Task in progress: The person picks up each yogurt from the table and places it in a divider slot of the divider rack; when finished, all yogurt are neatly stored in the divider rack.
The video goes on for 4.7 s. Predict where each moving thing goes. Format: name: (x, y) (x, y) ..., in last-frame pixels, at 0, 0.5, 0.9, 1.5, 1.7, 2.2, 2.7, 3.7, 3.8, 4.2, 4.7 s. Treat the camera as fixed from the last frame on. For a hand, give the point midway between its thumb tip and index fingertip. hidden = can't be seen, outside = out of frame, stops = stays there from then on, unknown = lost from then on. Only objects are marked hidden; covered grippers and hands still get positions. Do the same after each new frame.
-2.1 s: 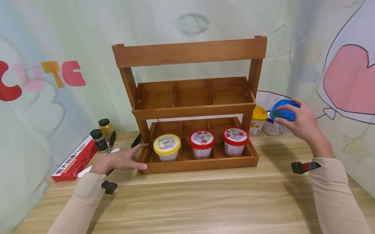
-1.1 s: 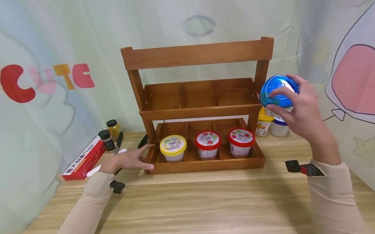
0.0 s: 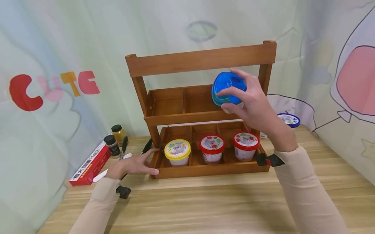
yogurt cup with blue domed lid: (229, 90) (196, 93) (181, 93) (171, 95) (169, 97) (167, 99) stops
right hand: (214, 101) (184, 105) (169, 104) (159, 106) (157, 104) (158, 102) (162, 100) (176, 102) (182, 101) (201, 105) (230, 106)

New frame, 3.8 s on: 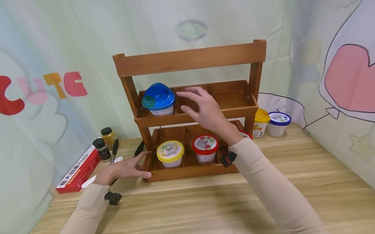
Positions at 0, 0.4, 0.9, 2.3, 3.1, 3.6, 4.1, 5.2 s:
yogurt cup with yellow domed lid: (261, 122) (261, 122) (261, 122) (261, 122) (261, 122) (261, 122) (261, 120) (269, 113)
right hand: (173, 102) (193, 104) (222, 105) (251, 112) (249, 120) (250, 122) (250, 125) (254, 115)

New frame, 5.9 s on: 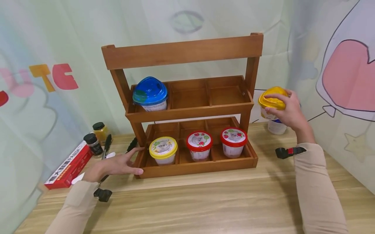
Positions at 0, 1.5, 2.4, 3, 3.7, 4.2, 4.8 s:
yogurt cup with yellow domed lid: (273, 103) (239, 80) (199, 86) (195, 91) (194, 91) stops
right hand: (258, 103) (222, 90) (183, 95) (180, 97) (184, 96) stops

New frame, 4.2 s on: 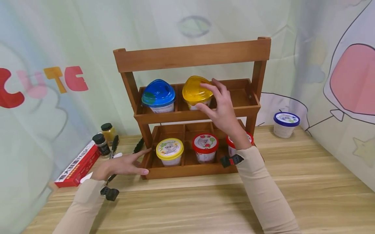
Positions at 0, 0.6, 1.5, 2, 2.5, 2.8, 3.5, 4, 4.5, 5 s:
right hand: (191, 96) (192, 98) (224, 105) (248, 105) (265, 105) (270, 109) (274, 124) (276, 129) (273, 131) (273, 132)

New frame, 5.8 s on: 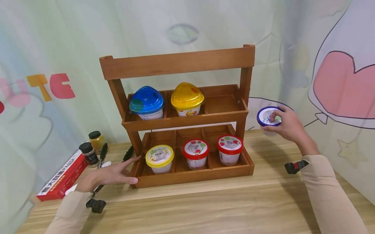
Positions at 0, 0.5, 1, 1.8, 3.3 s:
yogurt cup with flat blue-rimmed lid: (270, 120) (267, 113) (266, 107) (266, 96) (231, 94)
right hand: (260, 126) (257, 122) (255, 117) (254, 110) (222, 106)

